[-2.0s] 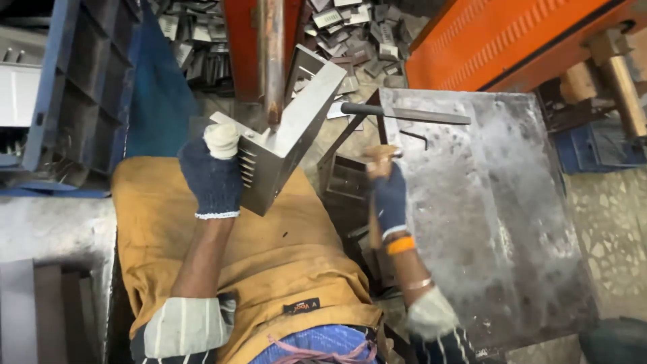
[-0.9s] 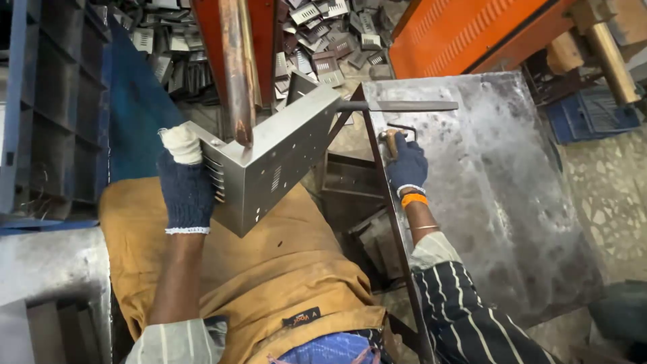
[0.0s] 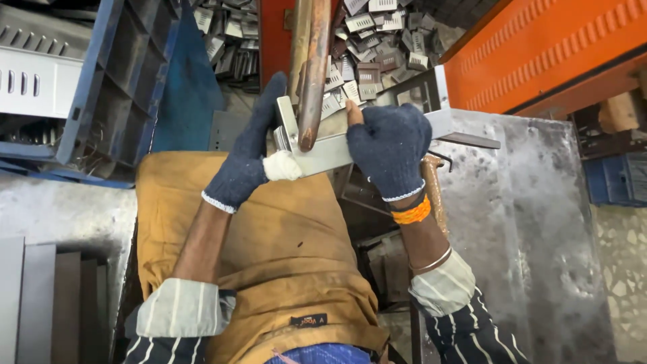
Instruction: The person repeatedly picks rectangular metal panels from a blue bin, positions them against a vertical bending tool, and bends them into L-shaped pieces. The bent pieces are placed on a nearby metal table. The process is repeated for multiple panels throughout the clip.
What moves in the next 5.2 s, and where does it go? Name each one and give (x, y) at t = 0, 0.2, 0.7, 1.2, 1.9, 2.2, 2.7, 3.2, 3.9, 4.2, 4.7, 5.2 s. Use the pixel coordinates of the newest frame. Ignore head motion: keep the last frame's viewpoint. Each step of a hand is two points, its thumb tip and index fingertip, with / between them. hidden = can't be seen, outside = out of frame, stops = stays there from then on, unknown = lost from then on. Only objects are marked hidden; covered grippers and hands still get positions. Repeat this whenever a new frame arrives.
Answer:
sheet metal enclosure with louvered end: (354, 142) (352, 133) (340, 125) (343, 117) (280, 224) (264, 213) (231, 97) (237, 83) (250, 86) (235, 158) (445, 227) (531, 202)
left hand: (302, 177)/(278, 80) (305, 178)/(281, 77) (303, 173)/(285, 82) (307, 143)/(288, 61) (202, 180)/(232, 170) (288, 177)/(270, 180) (294, 126)/(277, 114) (293, 126)/(276, 114) (317, 113)/(292, 100) (297, 159)/(274, 156) (450, 282)/(465, 250) (458, 257)/(463, 233)
right hand: (348, 103)/(366, 136) (350, 100)/(369, 134) (347, 106)/(364, 132) (346, 90)/(368, 117) (335, 185)/(345, 209) (376, 169)/(376, 146) (310, 160)/(334, 93) (309, 157)/(334, 102) (340, 122)/(346, 85) (341, 147)/(336, 119) (502, 204)/(474, 217) (467, 191)/(482, 181)

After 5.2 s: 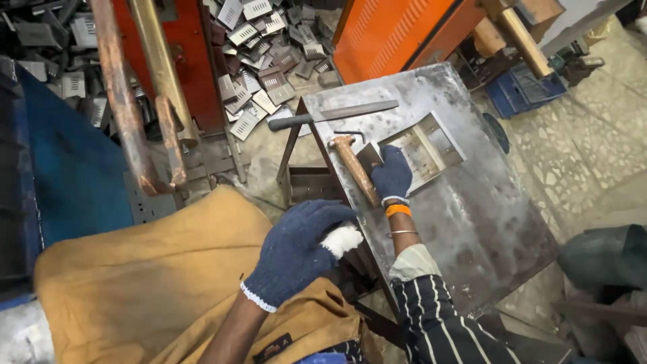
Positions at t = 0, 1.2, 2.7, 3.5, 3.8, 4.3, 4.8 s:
sheet metal enclosure with louvered end: (412, 157) (397, 166) stops
bent perforated metal chassis: outside outside (73, 187) (70, 162) (187, 83) (216, 149) (228, 158)
small louvered metal panel: outside outside outside outside outside (100, 240) (175, 216)
left hand: (351, 240)/(349, 215) outside outside outside outside (78, 256)/(133, 205) (128, 201)/(176, 192)
right hand: (374, 164)/(382, 150) (119, 285)/(128, 278) (102, 229)/(144, 204) (102, 253)/(118, 219) (242, 158)/(251, 115) (240, 178)/(228, 153) (228, 208)/(238, 176)

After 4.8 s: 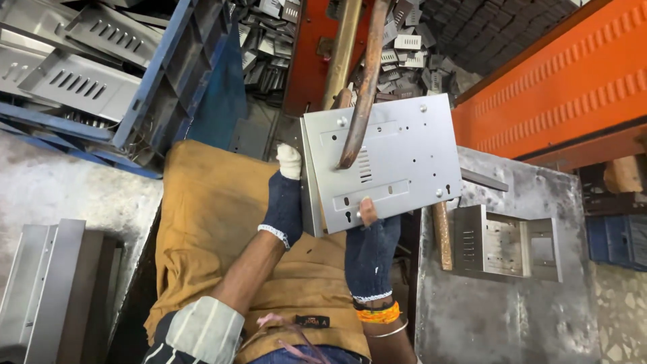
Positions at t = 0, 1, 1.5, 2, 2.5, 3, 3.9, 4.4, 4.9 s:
bent perforated metal chassis: (382, 160) (383, 112) (379, 100) (384, 101) (387, 102) (376, 134) (401, 123) (400, 123) (392, 108)
small louvered metal panel: (311, 182) (317, 139) (313, 124) (317, 128) (316, 128) (330, 198) (371, 202) (371, 202) (387, 190)
left hand: (286, 152)/(312, 162) (343, 205)/(298, 111) (342, 190)/(296, 102) (348, 186)/(301, 98) (334, 163)/(296, 99) (287, 143)/(297, 120) (322, 168)/(336, 151) (318, 166)/(333, 146) (363, 192)/(336, 130)
right hand: (367, 201)/(380, 178) (378, 154)/(381, 133) (375, 142)/(380, 126) (380, 141)/(384, 129) (373, 152)/(379, 138) (400, 180)/(397, 149) (406, 166)/(421, 136) (409, 160)/(421, 127) (421, 135)/(416, 113)

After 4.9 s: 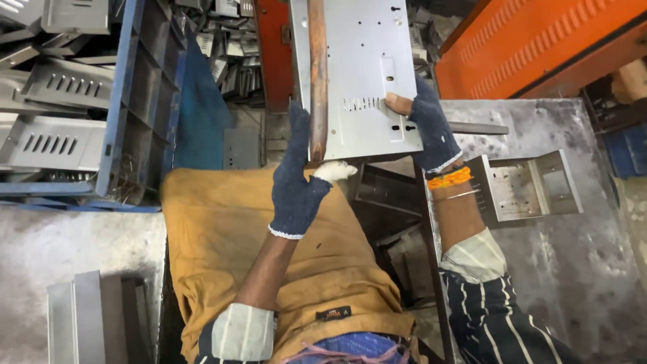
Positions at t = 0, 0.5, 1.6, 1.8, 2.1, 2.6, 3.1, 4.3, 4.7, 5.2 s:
wooden-handled hammer: (437, 170) (437, 170) (437, 170) (437, 170) (437, 170) (438, 172) (369, 189) (432, 191) stops
bent perforated metal chassis: (356, 76) (338, 84) (305, 76) (354, 101) (328, 163) (324, 173) (323, 167) (352, 148) (366, 144) (363, 143)
small louvered metal panel: (369, 161) hidden hidden (341, 177) (291, 186) (287, 186) (286, 184) (295, 149) (295, 143) (293, 143)
left hand: (347, 169)/(303, 115) (322, 171)/(283, 117) (267, 166)/(250, 129) (312, 171)/(283, 132) (286, 161)/(277, 166) (291, 151)/(276, 156) (289, 147)/(278, 157) (296, 139)/(284, 108) (312, 180)/(286, 106) (314, 181)/(291, 112)
right hand: (390, 96)/(382, 75) (376, 104)/(369, 71) (349, 106)/(345, 78) (390, 116)/(374, 115) (375, 161)/(380, 162) (427, 172)/(431, 174) (327, 201)/(342, 178) (335, 119)/(353, 143) (338, 124)/(364, 145) (334, 125)/(354, 143)

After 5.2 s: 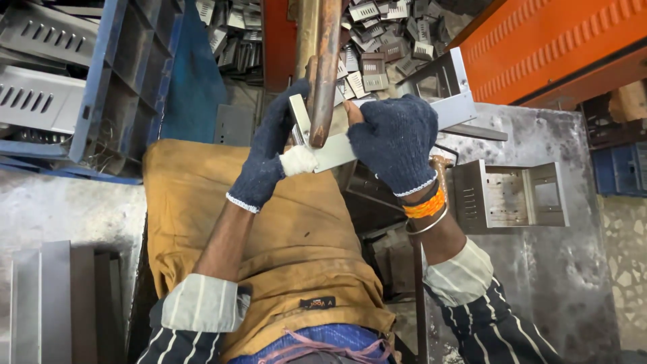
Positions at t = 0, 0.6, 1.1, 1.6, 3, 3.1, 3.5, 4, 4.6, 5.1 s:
bent perforated metal chassis: (374, 131) (381, 123) (380, 138) (312, 171) (250, 94) (250, 94) (251, 94) (259, 93) (269, 80) (294, 174)
small louvered metal panel: (299, 123) (304, 113) (300, 139) (321, 190) (347, 122) (347, 121) (348, 120) (348, 126) (347, 120) (376, 175)
left hand: (316, 167)/(299, 89) (318, 149)/(301, 84) (289, 123)/(286, 87) (225, 163)/(231, 176) (300, 81)/(268, 74) (300, 79)/(270, 73) (299, 78)/(267, 76) (300, 83)/(275, 78) (309, 69)/(280, 71) (330, 158)/(306, 165)
right hand: (347, 108)/(365, 130) (351, 96)/(372, 124) (350, 117)/(369, 142) (414, 175)/(392, 174) (327, 145)/(351, 84) (324, 145)/(350, 88) (320, 148)/(346, 90) (319, 155)/(346, 96) (345, 125)/(358, 81) (396, 148)/(372, 143)

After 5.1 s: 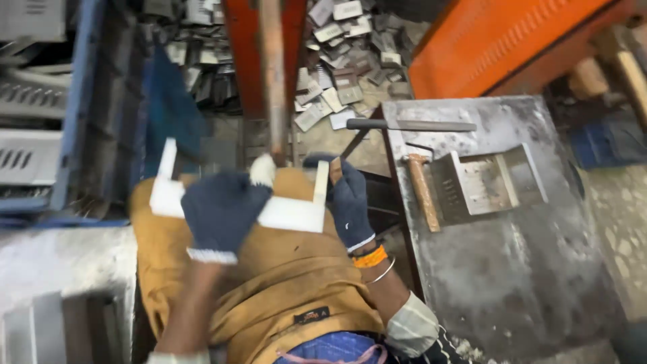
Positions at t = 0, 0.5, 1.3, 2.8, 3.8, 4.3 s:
bent perforated metal chassis: (243, 205) (498, 158) (468, 170) stops
small louvered metal panel: (321, 190) (520, 201) hidden hidden hidden hidden
bent perforated metal chassis: (35, 329) hidden hidden (127, 140) (362, 101) (305, 148)
small louvered metal panel: (25, 159) (25, 159) (25, 159) (25, 159) (132, 196) (211, 197)
left hand: (272, 184)/(252, 194) (452, 249)/(457, 221) (334, 216)/(329, 202) outside (86, 196)/(101, 185) (185, 200)/(218, 195)
right hand: (335, 162)/(315, 161) (573, 162)/(540, 182) (340, 193)/(340, 199) (180, 196)/(206, 172) (383, 156)/(378, 121) (302, 193)/(313, 168)

